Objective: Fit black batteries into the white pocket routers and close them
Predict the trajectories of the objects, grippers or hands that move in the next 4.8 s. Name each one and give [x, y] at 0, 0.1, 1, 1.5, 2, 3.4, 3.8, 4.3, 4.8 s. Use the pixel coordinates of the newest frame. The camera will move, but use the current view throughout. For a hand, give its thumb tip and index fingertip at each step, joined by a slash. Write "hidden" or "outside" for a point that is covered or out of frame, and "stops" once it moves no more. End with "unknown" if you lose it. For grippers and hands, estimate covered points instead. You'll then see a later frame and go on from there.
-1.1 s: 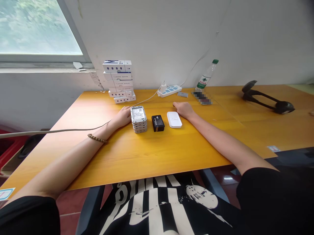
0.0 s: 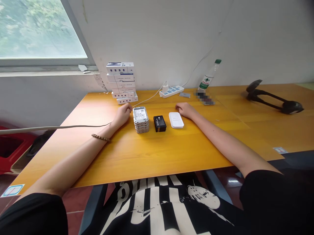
white pocket router body: [141, 115] [141, 115] [155, 135] [162, 153] [163, 153] [164, 153] [164, 151] stops
black battery: [159, 121] [159, 121] [161, 120] [163, 140] [163, 147] [163, 151] [164, 151] [163, 149] hidden
white router back cover: [176, 119] [176, 119] [176, 119] [176, 119] [176, 119] [176, 119] [176, 120] [169, 136] [162, 146]
left hand: [131, 108]/[133, 109] [128, 104]/[132, 103] [154, 153]/[155, 132] [162, 172]/[156, 146] [163, 170]/[160, 143] [166, 170]/[162, 147] [165, 171]/[166, 142] [163, 171]/[160, 143] [165, 167]/[159, 143]
right hand: [180, 108]/[175, 109] [179, 107]/[175, 108] [163, 129]/[159, 121] [168, 153]/[169, 139] [159, 149]/[162, 144] [166, 156]/[171, 156] [177, 128]/[168, 110] [175, 147]/[167, 131] [168, 160]/[165, 144]

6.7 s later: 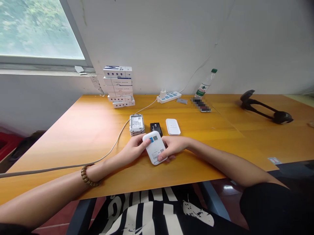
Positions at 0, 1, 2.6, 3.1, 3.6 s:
white pocket router body: [155, 148] [159, 158] [159, 162] stops
white router back cover: [155, 148] [159, 157] [159, 161] stops
left hand: [154, 141]/[149, 148] [157, 157]/[145, 161] [153, 180]/[167, 152] [154, 183]/[166, 152] [153, 181]/[166, 156]

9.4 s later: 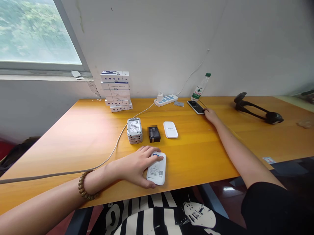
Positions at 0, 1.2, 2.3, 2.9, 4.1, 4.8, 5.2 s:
white pocket router body: [156, 168] [156, 169] [157, 169] [157, 169] [189, 143] [185, 125] [183, 125]
white router back cover: [156, 168] [156, 168] [157, 168] [157, 169] [189, 142] [185, 124] [183, 124]
white pocket router body: [134, 127] [134, 127] [134, 127] [134, 127] [134, 127] [135, 128] [155, 161]
left hand: [152, 189]/[163, 160] [152, 189]/[164, 160] [153, 190]/[165, 160] [156, 189]/[167, 164] [139, 130]/[135, 122] [137, 138]/[135, 119] [157, 180]/[160, 155]
right hand: [203, 111]/[200, 110] [206, 112]/[203, 113] [200, 112]/[197, 109] [193, 103]/[189, 105] [196, 156]/[182, 134] [189, 134]/[180, 117] [164, 131]/[157, 120]

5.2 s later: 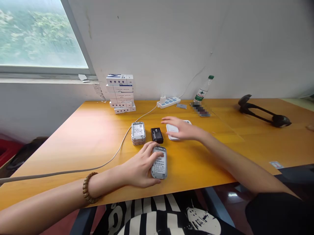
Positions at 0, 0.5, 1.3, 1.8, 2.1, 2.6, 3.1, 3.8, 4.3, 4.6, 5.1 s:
white pocket router body: [159, 163] [155, 162] [159, 162] [159, 162] [158, 161] [158, 160] [159, 161] [160, 162] [158, 162] [159, 155] [155, 156]
black battery: [157, 134] [157, 135] [158, 157] [158, 160] [156, 158] [158, 158] hidden hidden hidden hidden hidden
white router back cover: [172, 132] [172, 132] [172, 132] [172, 132] [172, 132] [173, 131] [162, 160] [160, 160] [158, 161] [159, 154] [155, 157]
left hand: [160, 182]/[164, 157] [156, 178]/[156, 152] [163, 178]/[157, 152] [163, 179]/[158, 152] [162, 180]/[157, 155] [158, 180]/[156, 155] [161, 181]/[157, 147] [162, 181]/[159, 149] [157, 176]/[161, 146] [158, 170]/[161, 142] [154, 148]/[145, 155]
right hand: [168, 134]/[160, 123] [160, 143]/[154, 134] [159, 166]/[151, 157] [163, 184]/[151, 156] [175, 184]/[159, 166] [173, 142]/[165, 123] [163, 179]/[158, 149] [161, 182]/[156, 151] [162, 149]/[163, 151] [159, 146]/[163, 149] [156, 153]/[160, 153]

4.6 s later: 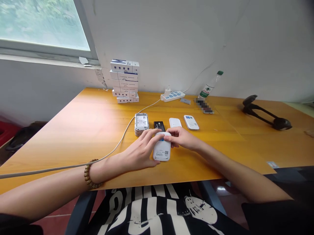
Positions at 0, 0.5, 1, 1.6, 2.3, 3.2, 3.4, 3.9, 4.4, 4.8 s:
white pocket router body: [162, 147] [158, 147] [159, 135] [161, 146] [169, 137] [191, 121] stops
white router back cover: [162, 146] [158, 148] [159, 135] [161, 145] [170, 137] [192, 120] [191, 120] stops
left hand: [160, 161]/[165, 134] [158, 140]/[149, 146] [163, 147]/[157, 152] [161, 141]/[153, 156] [161, 141]/[153, 153] [147, 133]/[145, 114] stops
right hand: [163, 138]/[166, 142] [160, 144]/[163, 144] [159, 151]/[161, 152] [161, 138]/[157, 131] [172, 148]/[162, 121] [193, 129]/[186, 113] [193, 129]/[184, 113] [191, 129]/[184, 112] [187, 128]/[185, 114] [188, 129]/[183, 111]

